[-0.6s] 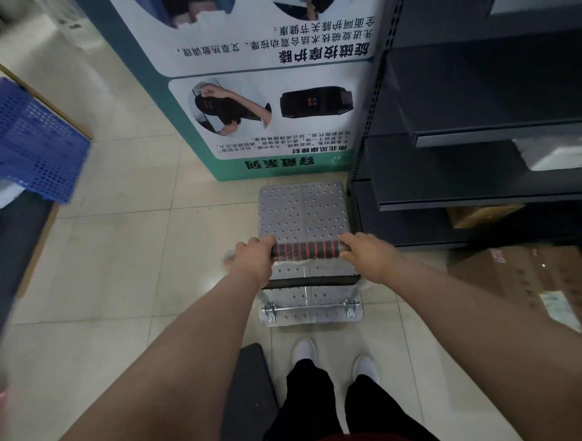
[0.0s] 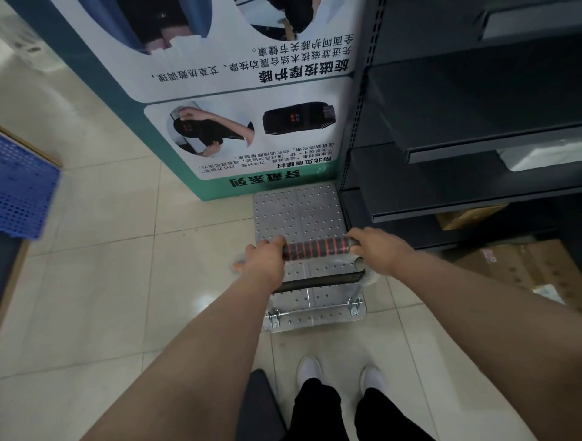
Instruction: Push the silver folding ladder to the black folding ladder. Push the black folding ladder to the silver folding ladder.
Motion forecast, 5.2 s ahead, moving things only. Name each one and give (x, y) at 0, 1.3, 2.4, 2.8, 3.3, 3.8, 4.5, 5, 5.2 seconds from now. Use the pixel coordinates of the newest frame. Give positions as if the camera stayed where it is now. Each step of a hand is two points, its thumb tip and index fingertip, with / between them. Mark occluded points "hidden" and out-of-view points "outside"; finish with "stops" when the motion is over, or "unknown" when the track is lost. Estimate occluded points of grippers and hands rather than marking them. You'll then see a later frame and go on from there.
silver folding platform cart: (305, 231) (308, 245) (307, 239) stops
black folding platform cart: (260, 409) (260, 409) (260, 409) (260, 409) outside outside outside outside outside
left hand: (273, 260)/(284, 251) (289, 243)/(278, 216) outside unknown
right hand: (352, 245)/(349, 243) (329, 240)/(324, 211) outside outside outside outside outside outside outside

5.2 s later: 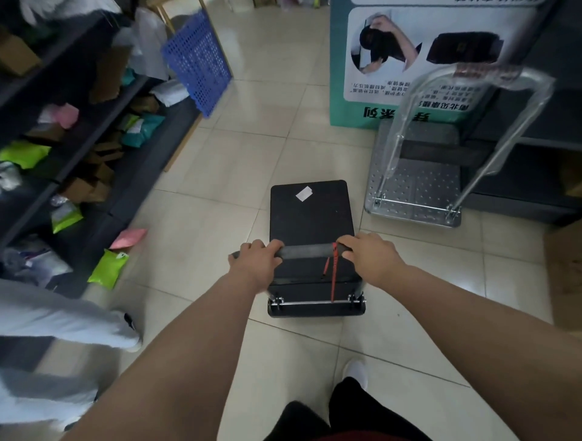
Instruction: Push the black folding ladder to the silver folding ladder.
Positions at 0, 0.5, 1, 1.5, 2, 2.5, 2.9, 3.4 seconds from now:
black folding platform cart: (314, 236) (300, 183) (290, 135) (315, 101) (328, 86) (322, 71) (324, 71) (336, 78)
left hand: (276, 255)/(279, 249) (275, 197)/(277, 194) (271, 146)/(273, 145) (294, 111)/(295, 112) (301, 91)/(303, 91) (304, 77)/(305, 79) (304, 77)/(307, 78) (329, 72)/(329, 65)
right hand: (345, 249)/(339, 241) (336, 192)/(331, 187) (324, 144)/(322, 143) (342, 108)/(339, 106) (346, 96)/(347, 93) (349, 82)/(349, 81) (347, 84)/(351, 73) (364, 79)/(370, 73)

